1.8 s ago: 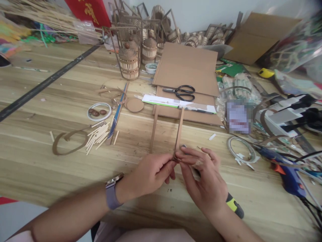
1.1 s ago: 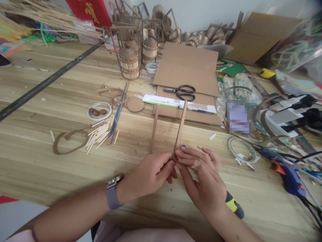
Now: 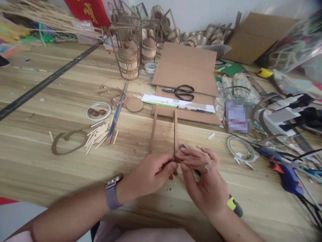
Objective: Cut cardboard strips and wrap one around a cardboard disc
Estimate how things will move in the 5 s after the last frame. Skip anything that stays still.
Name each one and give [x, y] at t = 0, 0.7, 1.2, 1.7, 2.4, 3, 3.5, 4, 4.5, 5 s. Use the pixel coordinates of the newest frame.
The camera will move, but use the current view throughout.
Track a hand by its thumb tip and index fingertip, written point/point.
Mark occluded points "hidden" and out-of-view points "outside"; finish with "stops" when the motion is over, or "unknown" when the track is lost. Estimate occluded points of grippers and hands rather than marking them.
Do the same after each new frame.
left hand: [178, 164]/[175, 173] [175, 163]/[175, 176] [175, 159]/[176, 171] [179, 163]/[178, 171] [177, 165]/[176, 180] [179, 161]/[180, 170] [176, 162]/[177, 173] [177, 164]/[177, 173] [174, 164]/[174, 177] [176, 160]/[172, 174]
right hand: [183, 162]/[182, 166] [184, 160]/[181, 161] [178, 160]/[176, 161] [182, 162]/[179, 164] [185, 161]/[180, 162] [180, 161]/[177, 164] [179, 163]/[180, 164] [182, 163]/[179, 165] [183, 163]/[178, 163] [177, 163]/[176, 162]

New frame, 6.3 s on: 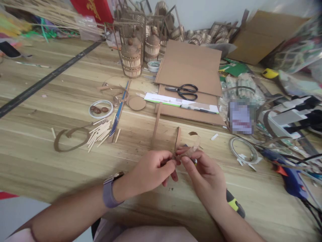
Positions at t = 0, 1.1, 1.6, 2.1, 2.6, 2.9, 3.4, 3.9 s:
corrugated cardboard strip with peeling paper layer: [176, 155] [173, 156] [173, 158] [172, 157] [175, 157] [177, 171] [177, 151] [171, 150]
black and yellow utility knife: [232, 202] [232, 202] [232, 202] [232, 202] [232, 202] [232, 202] [213, 184] [200, 167]
long flat cardboard strip: [154, 134] [154, 134] [154, 134] [154, 134] [154, 134] [154, 134] [126, 136] [126, 142]
left hand: [176, 163]/[176, 173] [169, 164]/[167, 177] [173, 165]/[172, 173] [168, 165]/[165, 177] [174, 164]/[172, 172] [180, 151]/[177, 157] [161, 133]/[162, 138] [162, 132]/[161, 139]
right hand: [183, 159]/[182, 162] [181, 160]/[180, 164] [179, 163]/[178, 168] [182, 160]/[182, 167] [185, 157]/[186, 165] [188, 161]/[187, 168] [194, 164]/[198, 159] [191, 165]/[180, 147]

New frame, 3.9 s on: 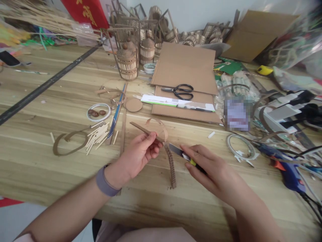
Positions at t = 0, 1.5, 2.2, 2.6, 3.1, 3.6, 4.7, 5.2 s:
corrugated cardboard strip with peeling paper layer: [168, 149] [172, 156] [168, 167] [166, 170] [170, 165] [170, 156] stops
black and yellow utility knife: [195, 164] [202, 166] [192, 154] [216, 166] stops
left hand: [159, 132]/[158, 139] [164, 135]/[159, 142] [166, 138]/[166, 149] [170, 142]/[169, 154] [179, 154]/[175, 170] [169, 162]/[168, 173] [167, 161]/[161, 171] [171, 157]/[165, 172]
right hand: [188, 163]/[176, 146] [193, 166]/[178, 149] [187, 154]/[180, 143] [175, 167]/[169, 154] [178, 160]/[176, 161] [175, 160]/[175, 163] [179, 160]/[181, 162] [179, 161]/[180, 161]

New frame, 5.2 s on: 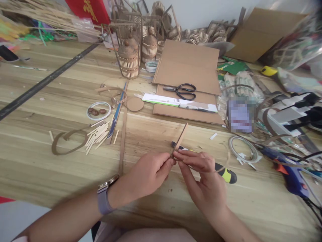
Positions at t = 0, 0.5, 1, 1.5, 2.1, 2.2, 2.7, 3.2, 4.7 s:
corrugated cardboard strip with peeling paper layer: [173, 156] [176, 162] [176, 162] [175, 163] [173, 155] [173, 155] [174, 160] [175, 160] [180, 167]
left hand: [173, 159]/[166, 174] [175, 165]/[168, 177] [176, 165]/[172, 176] [179, 167]/[172, 176] [172, 160]/[167, 171] [172, 160]/[167, 170] [177, 165]/[169, 174] [176, 165]/[168, 175] [181, 168]/[181, 187]
right hand: [181, 163]/[182, 163] [188, 162]/[191, 163] [184, 166]/[184, 165] [186, 167]/[186, 167] [181, 168]/[182, 170] [181, 167]/[182, 170] [188, 165]/[190, 167] [190, 165]/[193, 167] [187, 167]/[178, 159]

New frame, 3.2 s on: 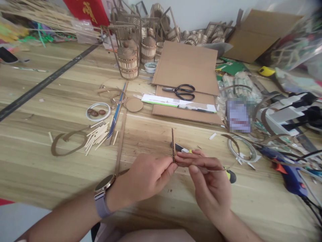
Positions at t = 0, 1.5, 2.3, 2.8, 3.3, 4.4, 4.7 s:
corrugated cardboard strip with peeling paper layer: [174, 160] [179, 168] [178, 167] [177, 163] stops
left hand: [175, 165]/[168, 175] [180, 168]/[180, 187] [177, 172]/[172, 181] [180, 168]/[170, 173] [176, 168]/[171, 175] [168, 168]/[156, 180] [169, 169]/[157, 180]
right hand: [189, 166]/[192, 167] [186, 167]/[177, 159] [185, 169]/[184, 169] [184, 172]/[183, 172] [189, 169]/[186, 169] [181, 171]/[180, 170] [186, 166]/[184, 168]

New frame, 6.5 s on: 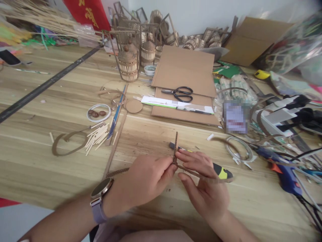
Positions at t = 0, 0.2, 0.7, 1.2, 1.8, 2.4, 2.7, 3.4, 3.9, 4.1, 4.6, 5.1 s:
left hand: [174, 165]/[169, 175] [168, 167]/[163, 179] [166, 168]/[154, 178] [173, 164]/[166, 174] [176, 168]/[169, 177] [173, 165]/[166, 172] [173, 167]/[167, 174] [170, 162]/[166, 171] [168, 161]/[164, 170] [171, 161]/[165, 169] [170, 164]/[166, 173] [170, 161]/[165, 169]
right hand: [180, 171]/[181, 170] [177, 169]/[173, 170] [178, 168]/[175, 167] [180, 168]/[177, 165] [192, 165]/[185, 166] [179, 169]/[178, 166] [191, 164]/[187, 165] [182, 169]/[177, 171] [185, 169]/[183, 168] [178, 170]/[178, 165] [188, 168]/[183, 167] [182, 170]/[180, 168]

